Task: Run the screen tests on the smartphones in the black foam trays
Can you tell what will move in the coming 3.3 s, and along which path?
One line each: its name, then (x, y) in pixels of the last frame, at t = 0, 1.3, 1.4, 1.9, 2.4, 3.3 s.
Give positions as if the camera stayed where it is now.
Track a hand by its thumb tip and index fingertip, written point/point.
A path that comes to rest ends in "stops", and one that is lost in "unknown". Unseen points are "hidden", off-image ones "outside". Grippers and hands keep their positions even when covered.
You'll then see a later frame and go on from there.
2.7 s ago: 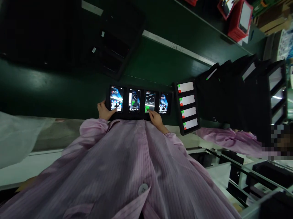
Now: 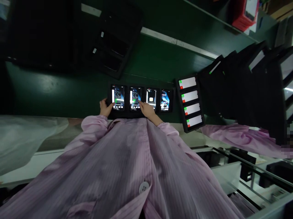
right hand: (139, 103)/(137, 100) (132, 102)/(130, 99) (133, 102)/(132, 98) (148, 104)/(145, 100) (153, 105)/(149, 102) (163, 106)/(162, 103)

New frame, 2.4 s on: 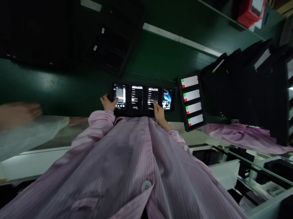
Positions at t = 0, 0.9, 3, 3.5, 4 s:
left hand: (118, 98)/(109, 94) (112, 97)/(106, 95) unknown
right hand: (154, 104)/(150, 100) (165, 105)/(163, 101) (166, 103)/(164, 102) (166, 103)/(163, 101) (172, 106)/(170, 106)

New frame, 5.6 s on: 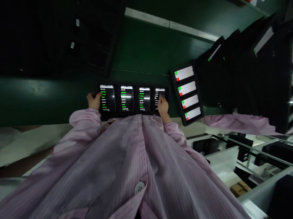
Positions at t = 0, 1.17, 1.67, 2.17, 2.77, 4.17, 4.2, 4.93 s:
left hand: (99, 94)/(94, 93) (100, 99)/(96, 94) (100, 99)/(96, 95) unknown
right hand: (159, 98)/(158, 94) (144, 105)/(143, 101) (149, 99)/(147, 95) (153, 98)/(150, 95) (128, 98)/(127, 94) (126, 110)/(123, 104) stops

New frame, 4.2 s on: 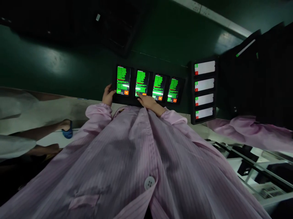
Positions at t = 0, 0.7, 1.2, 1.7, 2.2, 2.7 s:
right hand: (137, 99)/(135, 92) (137, 99)/(135, 91) (152, 98)/(150, 94) (164, 101)/(162, 97) (170, 101)/(167, 97) (166, 102)/(164, 99)

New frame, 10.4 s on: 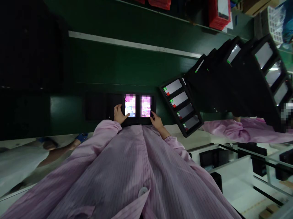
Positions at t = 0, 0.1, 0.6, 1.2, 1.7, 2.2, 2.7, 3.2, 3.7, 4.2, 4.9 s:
left hand: (128, 113)/(122, 104) (127, 110)/(121, 103) (124, 114)/(120, 107) (127, 115)/(121, 105) (124, 112)/(120, 105) (124, 112)/(120, 105) (124, 111)/(120, 105) (124, 111)/(120, 105) (124, 112)/(120, 105) (124, 111)/(120, 105) (123, 109)/(120, 104)
right hand: (149, 117)/(149, 111) (147, 118)/(146, 112) (147, 117)/(144, 111) (147, 119)/(144, 116) (145, 118)/(143, 116) (145, 114)/(143, 109) (148, 112)/(147, 108) (145, 113)/(144, 109) (149, 112)/(147, 108) (146, 111)/(145, 107) (148, 106)/(145, 104)

